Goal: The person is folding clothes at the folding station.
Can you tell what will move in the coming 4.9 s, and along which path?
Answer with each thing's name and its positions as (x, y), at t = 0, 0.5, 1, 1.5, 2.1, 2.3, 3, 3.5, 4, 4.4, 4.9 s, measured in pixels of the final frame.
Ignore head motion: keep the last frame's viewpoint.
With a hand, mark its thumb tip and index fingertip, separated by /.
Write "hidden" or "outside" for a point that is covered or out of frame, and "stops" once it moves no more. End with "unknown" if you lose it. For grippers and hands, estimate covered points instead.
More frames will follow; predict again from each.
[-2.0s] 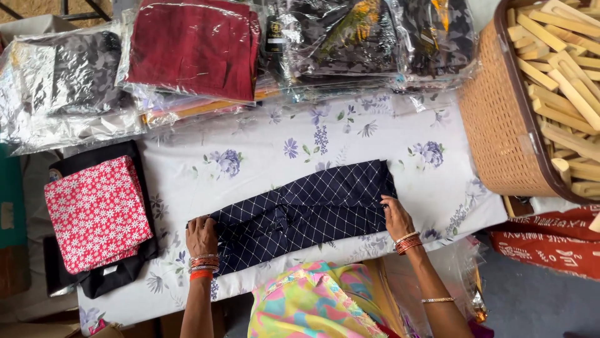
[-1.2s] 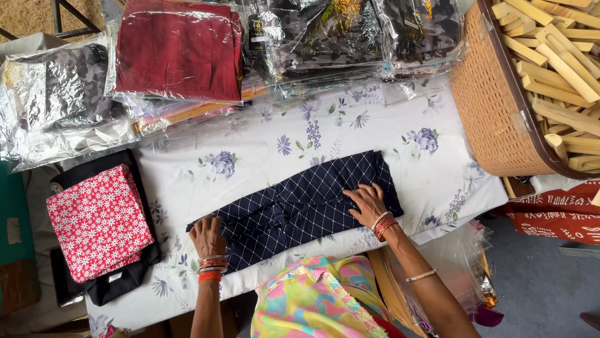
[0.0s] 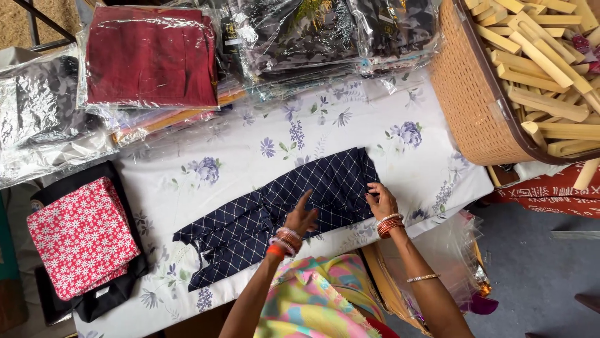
left hand: (313, 210)/(309, 192) (328, 193)/(327, 200) (331, 201)/(323, 198) (337, 200)/(333, 194) (337, 199)/(333, 193) (337, 200)/(333, 194) (322, 192)/(319, 187) (324, 210)/(326, 206) (323, 212)/(327, 202) (322, 194)/(313, 173) (297, 187)/(284, 169)
right hand: (366, 195)/(370, 184) (362, 204)/(360, 199) (372, 193)/(372, 194) (366, 187)/(367, 192) (366, 178)/(360, 183) (367, 179)/(371, 174) (370, 169)/(365, 163) (375, 187)/(368, 179) (320, 182)/(320, 160) (325, 182)/(323, 160) (338, 169)/(344, 146)

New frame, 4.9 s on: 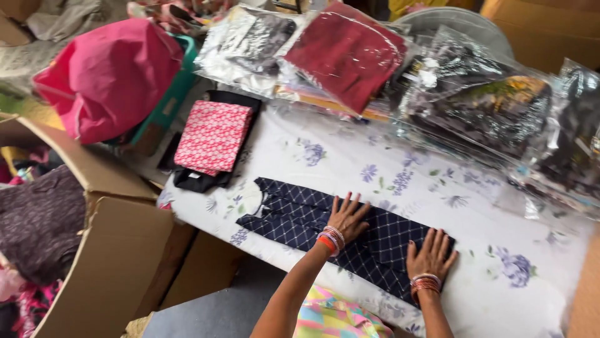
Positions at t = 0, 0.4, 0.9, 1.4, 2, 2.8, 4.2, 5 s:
navy checked garment: (347, 235) (347, 235) (347, 235) (347, 235) (339, 232) (336, 236) (298, 221) (289, 220)
left hand: (365, 226)/(367, 203) (290, 186)/(279, 167) (286, 181)/(286, 163) (296, 199)/(289, 179) (314, 222)/(311, 202) (318, 225)/(329, 217) (204, 245)/(225, 245) (240, 234)/(245, 229)
right hand: (412, 242)/(435, 228) (406, 241)/(428, 227) (409, 242)/(429, 228) (418, 256)/(456, 268) (411, 256)/(441, 268) (413, 259)/(418, 256) (266, 209)/(283, 196) (282, 215)/(285, 200)

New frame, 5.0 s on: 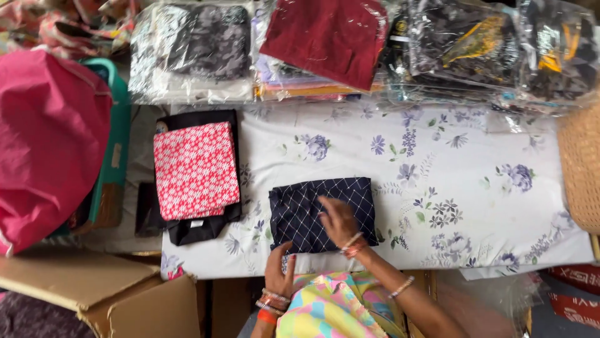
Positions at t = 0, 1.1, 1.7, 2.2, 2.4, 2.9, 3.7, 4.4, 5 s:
navy checked garment: (322, 215) (319, 210) (303, 215) (362, 216) (375, 207) (397, 205) (389, 205) (395, 200) (393, 202)
left hand: (289, 253)/(288, 246) (300, 218)/(308, 220) (303, 216)/(319, 220) (316, 209)/(338, 206) (320, 202)/(343, 198) (310, 205)/(335, 197) (343, 235)/(335, 225) (339, 176)/(342, 169) (348, 185)/(345, 180)
right hand: (321, 214)/(319, 198) (359, 208)/(373, 200) (349, 230)/(345, 221) (414, 233)/(397, 230) (428, 223)/(418, 219) (449, 211)/(443, 205) (442, 238)/(445, 233) (448, 187)/(444, 179) (433, 175)/(432, 166)

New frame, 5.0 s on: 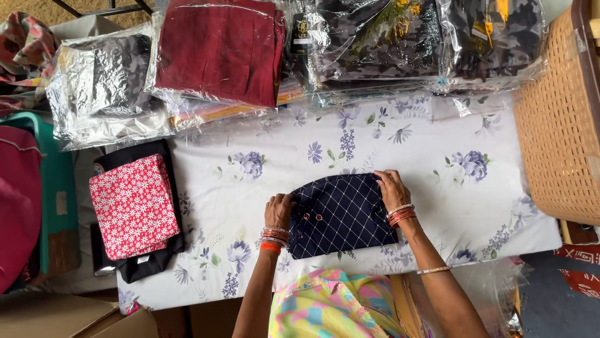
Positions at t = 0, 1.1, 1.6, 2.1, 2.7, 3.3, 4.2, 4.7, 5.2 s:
navy checked garment: (341, 214) (338, 212) (338, 212) (338, 212) (342, 213) (352, 218) (177, 235) (125, 211) (121, 192)
left hand: (294, 202)/(291, 197) (330, 218)/(320, 190) (323, 207)/(318, 183) (331, 247)/(330, 221) (364, 270)/(368, 266) (353, 221)/(362, 216) (142, 268)/(170, 241) (141, 238)/(145, 229) (165, 253)/(159, 248)
right hand: (378, 181)/(376, 171) (349, 224)/(350, 199) (361, 201)/(368, 177) (366, 222)/(371, 199) (381, 207)/(396, 197) (391, 213)/(395, 197) (195, 193)/(187, 177) (130, 161)/(112, 152) (211, 242)/(193, 231)

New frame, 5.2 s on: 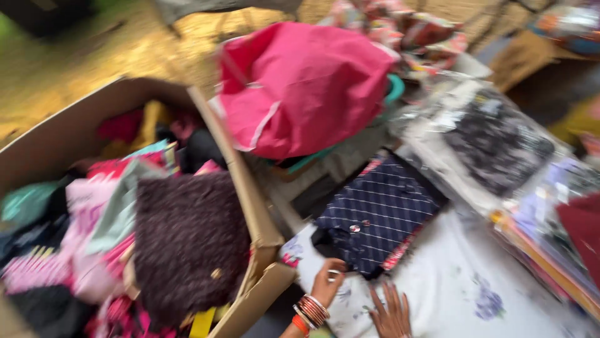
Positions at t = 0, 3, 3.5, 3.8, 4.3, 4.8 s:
dark purple floral dress: (189, 244) hidden outside hidden outside outside
left hand: (341, 274)/(339, 264) (460, 274)/(471, 261) unknown

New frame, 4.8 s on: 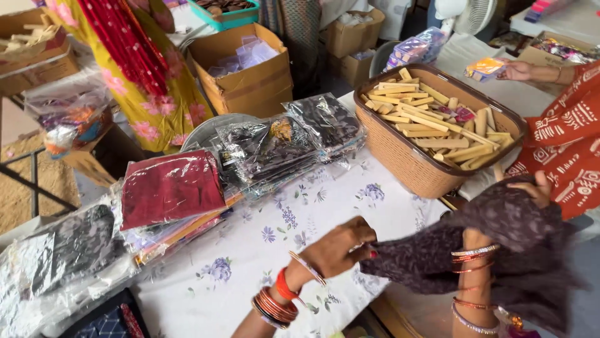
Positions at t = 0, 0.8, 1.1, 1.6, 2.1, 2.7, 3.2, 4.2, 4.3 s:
dark purple floral dress: (487, 249) (300, 271) (292, 269) (294, 279) (299, 273) (302, 252) (292, 247) (302, 259) (302, 258)
left hand: (371, 256)/(371, 247) outside outside outside (218, 302)/(200, 285) (218, 272)/(212, 273) (223, 297)/(199, 293) outside outside
right hand: (449, 207)/(453, 190) (291, 309)/(274, 294) (360, 283)/(353, 255) (381, 264)/(363, 256) (335, 224)/(330, 206) (327, 167)/(328, 164) (327, 204)/(329, 188) (385, 298)/(399, 306) (396, 289)/(398, 293)

